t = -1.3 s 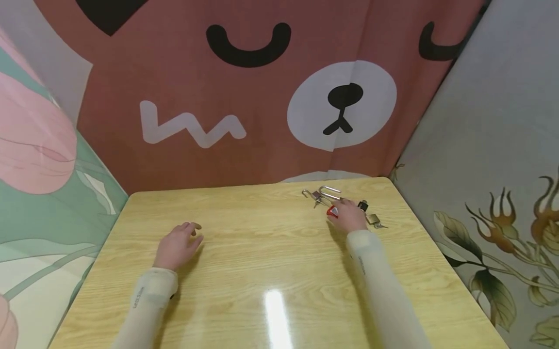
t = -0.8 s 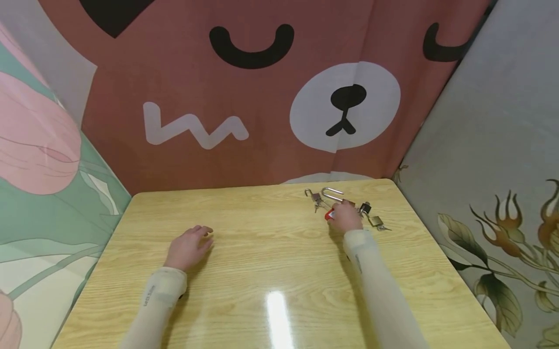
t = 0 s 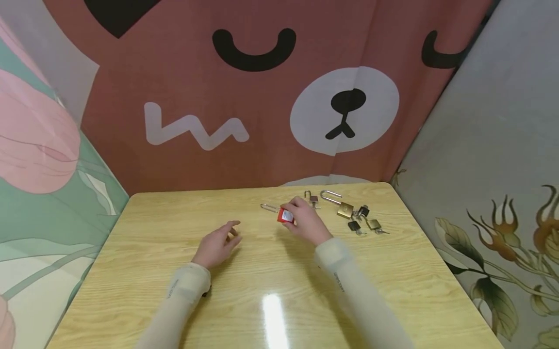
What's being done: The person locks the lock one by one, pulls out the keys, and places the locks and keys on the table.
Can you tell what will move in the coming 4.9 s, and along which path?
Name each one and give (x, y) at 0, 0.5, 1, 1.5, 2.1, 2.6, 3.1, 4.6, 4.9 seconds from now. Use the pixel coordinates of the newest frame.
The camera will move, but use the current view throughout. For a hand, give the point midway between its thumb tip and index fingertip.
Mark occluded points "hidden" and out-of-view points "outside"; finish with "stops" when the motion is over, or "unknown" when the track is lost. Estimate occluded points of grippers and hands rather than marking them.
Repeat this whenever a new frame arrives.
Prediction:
red padlock with white label: (285, 215) (273, 223) (274, 224) (275, 224) (274, 224) (273, 225) (270, 226) stops
left hand: (243, 230) (257, 225) (255, 226) (256, 227) (256, 227) (257, 227) (261, 227) (269, 227) (268, 227)
right hand: (285, 216) (271, 224) (272, 226) (272, 224) (272, 224) (271, 225) (269, 226) (281, 229) (280, 229)

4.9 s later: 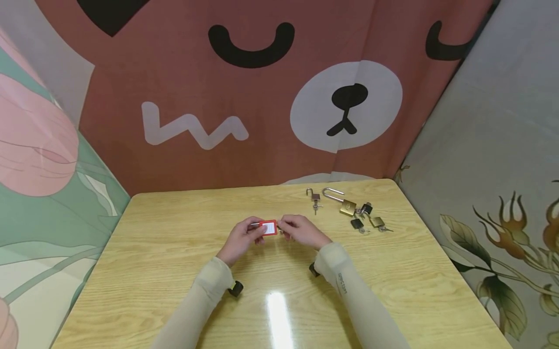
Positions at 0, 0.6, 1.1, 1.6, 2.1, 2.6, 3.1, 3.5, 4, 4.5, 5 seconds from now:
red padlock with white label: (269, 228) (268, 229) (268, 229) (267, 229) (250, 225) (252, 226) (252, 226) (254, 226) (254, 227) (256, 227) (258, 221)
single silver key: (279, 228) (280, 230) (280, 230) (281, 230) (291, 221) (274, 227) (266, 231) stops
left hand: (269, 226) (269, 226) (269, 228) (267, 228) (251, 225) (253, 225) (254, 225) (255, 225) (255, 226) (256, 225) (257, 218)
right hand: (282, 229) (280, 230) (282, 230) (285, 229) (297, 222) (279, 229) (270, 232) (270, 229) (269, 224) (269, 225) (263, 222)

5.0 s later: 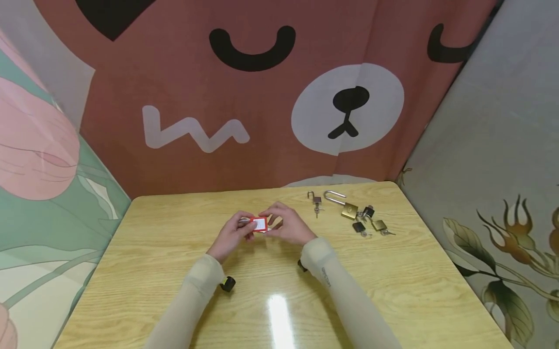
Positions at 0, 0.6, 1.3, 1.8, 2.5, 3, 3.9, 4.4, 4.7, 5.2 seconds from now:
red padlock with white label: (259, 224) (264, 211) (266, 214) stops
small silver padlock: (316, 200) (316, 200) (316, 200) (316, 200) (316, 200) (316, 200) (313, 200) (303, 205) (291, 209) (277, 221)
bunch of small silver keys: (317, 209) (317, 209) (317, 209) (317, 209) (317, 209) (317, 209) (304, 212) (296, 213) (288, 224) (282, 233)
left hand: (258, 221) (252, 213) (257, 220) (259, 223) (264, 226) (269, 228) (270, 229) unknown
right hand: (263, 226) (270, 212) (271, 216) (271, 219) (270, 217) (277, 211) (315, 207) (300, 205) (291, 211) (280, 225)

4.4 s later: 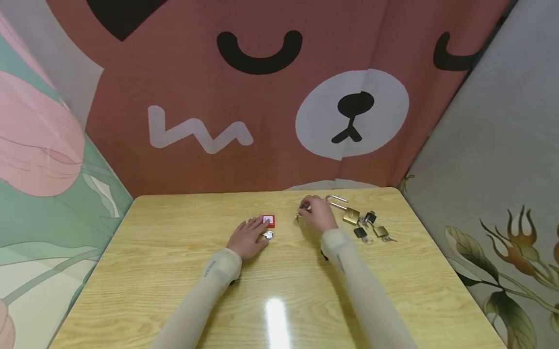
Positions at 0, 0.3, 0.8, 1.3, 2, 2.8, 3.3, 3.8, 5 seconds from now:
small silver padlock: (305, 208) (293, 212) (279, 224) (273, 226) (278, 223) (278, 224) (276, 225) (273, 227) (272, 229)
bunch of small silver keys: (298, 216) (289, 228) (283, 236) (281, 238) (292, 233) (291, 234) (290, 235) (288, 235) (281, 228)
right hand: (301, 208) (292, 214) (282, 228) (276, 227) (280, 216) (280, 217) (280, 218) (277, 222) (279, 231)

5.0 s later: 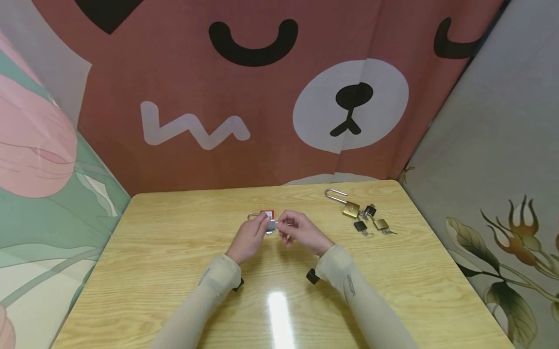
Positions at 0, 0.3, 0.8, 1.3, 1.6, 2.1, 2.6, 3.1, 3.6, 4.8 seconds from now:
small silver padlock: (271, 226) (271, 226) (264, 224) (266, 225) (267, 225) (270, 227) (273, 225) (278, 222) (289, 216) (291, 216)
bunch of small silver keys: (280, 225) (280, 225) (282, 223) (291, 229) stops
left hand: (271, 224) (270, 224) (265, 222) (266, 223) (268, 224) (271, 225) (275, 222) (278, 219) (279, 218) (289, 229)
right hand: (278, 227) (278, 227) (286, 224) (294, 228) (296, 229) (294, 225) (277, 227) (280, 223) (292, 218) (294, 220)

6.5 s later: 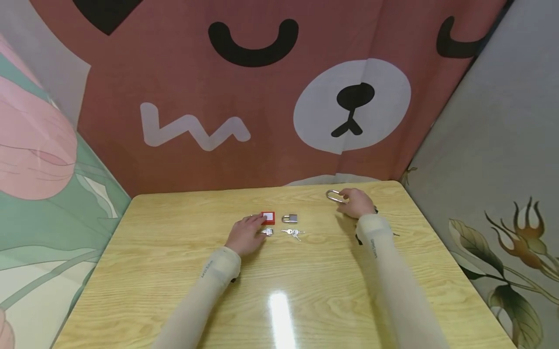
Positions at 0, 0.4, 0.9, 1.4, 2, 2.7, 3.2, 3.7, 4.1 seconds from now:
large brass padlock with long shackle: (345, 202) (348, 203) (348, 206) (335, 201) (298, 214) (284, 224) (283, 221) (286, 217) (293, 218)
left hand: (269, 227) (268, 228) (268, 228) (272, 225) (274, 201) (264, 206) (260, 204) (262, 206) (270, 211)
right hand: (340, 202) (347, 210) (348, 212) (337, 197) (299, 210) (281, 221) (278, 218) (280, 217) (289, 211)

